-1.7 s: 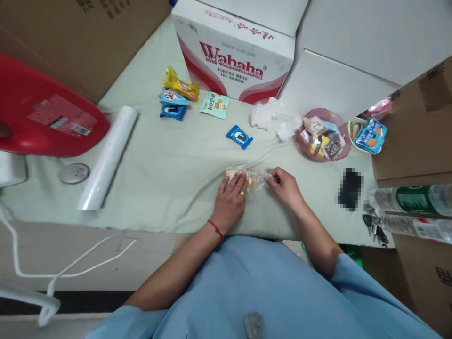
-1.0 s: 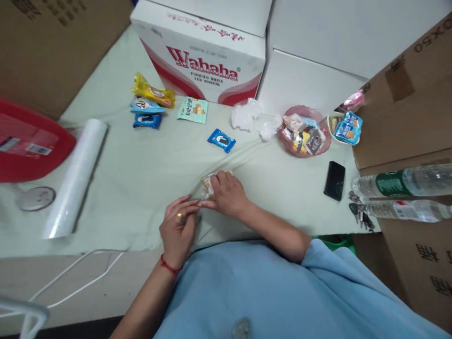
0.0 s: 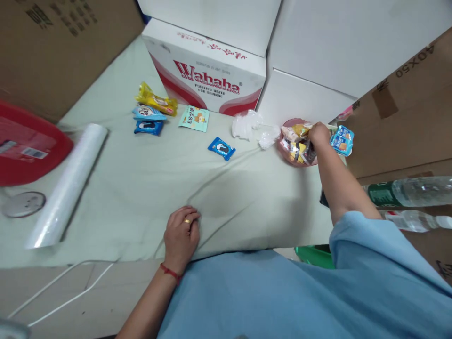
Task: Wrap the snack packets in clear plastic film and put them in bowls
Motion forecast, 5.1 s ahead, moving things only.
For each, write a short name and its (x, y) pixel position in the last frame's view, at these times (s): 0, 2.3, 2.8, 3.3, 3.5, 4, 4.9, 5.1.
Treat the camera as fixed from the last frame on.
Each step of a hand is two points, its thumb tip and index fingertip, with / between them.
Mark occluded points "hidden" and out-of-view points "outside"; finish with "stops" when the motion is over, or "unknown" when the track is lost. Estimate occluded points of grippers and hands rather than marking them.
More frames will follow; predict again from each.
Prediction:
small bowl with blue snack pack: (342, 140) (340, 117) stops
yellow snack packet: (160, 103) (160, 103) (160, 103) (181, 107) (203, 114) stops
light blue snack packet: (148, 113) (148, 113) (148, 113) (176, 119) (198, 129) stops
dark blue cookie packet: (148, 126) (148, 126) (148, 126) (168, 130) (194, 143) stops
clear plastic film sheet: (268, 136) (268, 136) (268, 136) (268, 136) (268, 136) (270, 138) (234, 183) (235, 186)
left hand: (194, 219)/(202, 217) (196, 218)/(200, 216) (164, 154)/(164, 149) (170, 103)/(165, 106) (196, 119)/(189, 114) (208, 202)/(206, 209) (229, 193)/(218, 187) (239, 198)/(231, 195)
right hand: (310, 125)/(310, 125) (349, 112)/(341, 117) (320, 177)/(322, 176) (291, 207)/(286, 204) (291, 203)/(285, 203) (284, 146)/(278, 143) (241, 194)/(240, 197) (238, 197)/(239, 200)

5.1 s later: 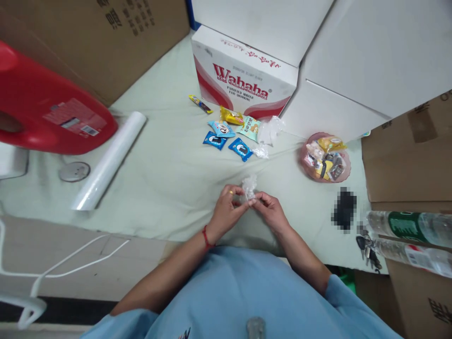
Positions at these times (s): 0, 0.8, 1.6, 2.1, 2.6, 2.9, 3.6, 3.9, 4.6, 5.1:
clear plastic film sheet: (249, 187) (248, 186) (242, 191) (248, 198) (252, 204) (243, 199) (238, 192) (243, 196) (244, 202) (235, 206)
left hand: (251, 200)/(244, 196) (231, 185)/(226, 190) (218, 187)/(211, 184) (233, 191)/(226, 195) (236, 207)/(236, 196) (226, 184)/(222, 191) (213, 183)/(213, 185) (225, 187)/(223, 165) (221, 174)/(225, 180) (209, 184)/(220, 175)
right hand: (251, 199)/(251, 202) (260, 194)/(260, 200) (265, 189)/(265, 192) (266, 190)/(267, 190) (287, 191)/(285, 186) (286, 188)/(283, 189) (262, 199)/(262, 196) (264, 202)/(264, 201) (288, 205)/(284, 195) (250, 182)/(250, 178)

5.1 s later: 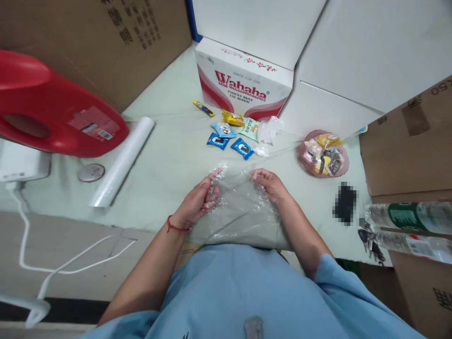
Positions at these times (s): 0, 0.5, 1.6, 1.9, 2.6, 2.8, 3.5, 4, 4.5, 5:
light blue snack packet: (223, 130) (223, 130) (223, 130) (218, 129) (216, 128) (230, 121) (236, 178) (236, 184) stops
clear plastic film sheet: (239, 198) (236, 196) (236, 188) (234, 191) (234, 191) (234, 191) (234, 191) (234, 191) (237, 183) (236, 174)
left hand: (214, 178)/(223, 172) (206, 176)/(205, 169) (217, 188)/(220, 173) (218, 188)/(221, 174) (219, 188)/(221, 173) (219, 187)/(218, 170) (220, 187)/(218, 171) (210, 190)/(208, 170) (203, 199)/(206, 199) (196, 168)/(197, 168)
right hand: (252, 177)/(252, 174) (267, 173)/(267, 165) (255, 162)/(255, 166) (226, 132)/(223, 128) (228, 135)/(219, 126) (236, 128)/(232, 122) (243, 185)/(235, 169) (248, 199)/(247, 178) (263, 204)/(259, 205) (268, 169)/(265, 168)

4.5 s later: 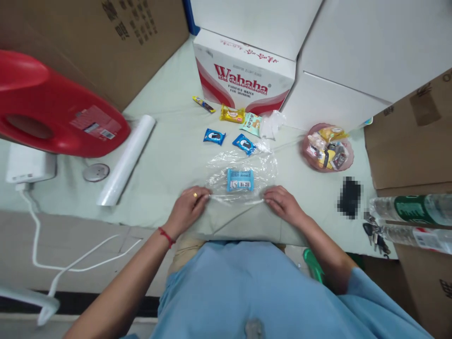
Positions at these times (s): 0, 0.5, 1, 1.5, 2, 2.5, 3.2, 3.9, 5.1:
light blue snack packet: (240, 180) (240, 180) (239, 177) (240, 176) (236, 174) (234, 176) (240, 176) (233, 173) (341, 143)
clear plastic film sheet: (240, 179) (239, 171) (241, 167) (240, 171) (239, 174) (243, 175) (253, 179) (233, 173) (341, 143)
left hand: (208, 196)/(211, 196) (199, 165)/(200, 165) (234, 187)/(245, 178) (236, 186)/(245, 177) (222, 187)/(232, 183) unknown
right hand: (268, 200)/(263, 201) (271, 165)/(268, 163) (246, 175)/(240, 173) (240, 152)/(239, 153) (244, 187)/(232, 186) (240, 188)/(230, 186) (268, 181)/(270, 176) (224, 180)/(230, 171) (348, 139)/(344, 136)

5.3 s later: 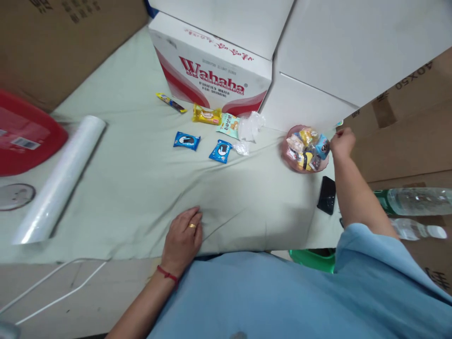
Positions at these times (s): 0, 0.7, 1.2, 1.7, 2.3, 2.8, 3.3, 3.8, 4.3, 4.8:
clear plastic film sheet: (251, 125) (250, 126) (262, 171) (234, 208) (229, 213) (240, 211) (248, 206) (234, 201) (224, 204) (210, 206)
left hand: (199, 223)/(206, 215) (193, 223)/(194, 215) (196, 218)/(198, 216) (236, 207)/(229, 210) (220, 209)/(220, 221) (211, 206)/(209, 208) (236, 204)/(237, 207) (202, 189)/(193, 193) (177, 187)/(175, 193) (176, 190)/(174, 198)
right hand: (335, 139)/(332, 134) (265, 126)/(261, 120) (271, 171)/(273, 169) (245, 204)/(245, 203) (242, 209)/(237, 206) (254, 193)/(258, 196) (253, 196)/(256, 187) (268, 201)/(267, 192) (256, 212)/(259, 195) (237, 203)/(234, 203)

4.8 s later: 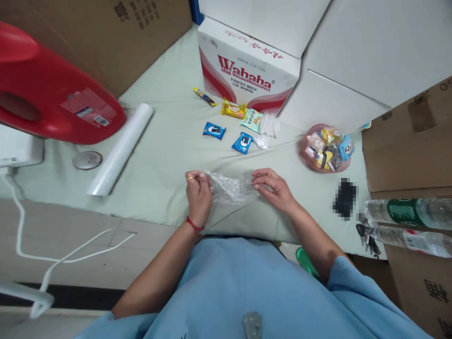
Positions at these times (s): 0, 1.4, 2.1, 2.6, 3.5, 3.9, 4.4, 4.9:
mint green snack packet: (252, 120) (252, 120) (252, 120) (251, 118) (234, 180) (236, 181) (240, 182) (240, 182)
thin yellow and dark snack stick: (205, 97) (205, 97) (205, 97) (205, 97) (205, 97) (205, 97) (202, 94) (249, 161)
clear plastic film sheet: (230, 187) (245, 190) (243, 188) (239, 192) stops
left hand: (205, 168)/(201, 176) (217, 190)/(225, 184) (218, 182)/(222, 172) (220, 185)/(224, 172) (220, 185)/(221, 168) (209, 186)/(213, 169) stops
right hand: (255, 186)/(252, 187) (246, 135)/(240, 133) (279, 153)/(273, 152) (249, 129)/(254, 116) (237, 191)/(235, 174) (239, 186)/(233, 173) (211, 97)/(208, 97) (254, 165)/(250, 159)

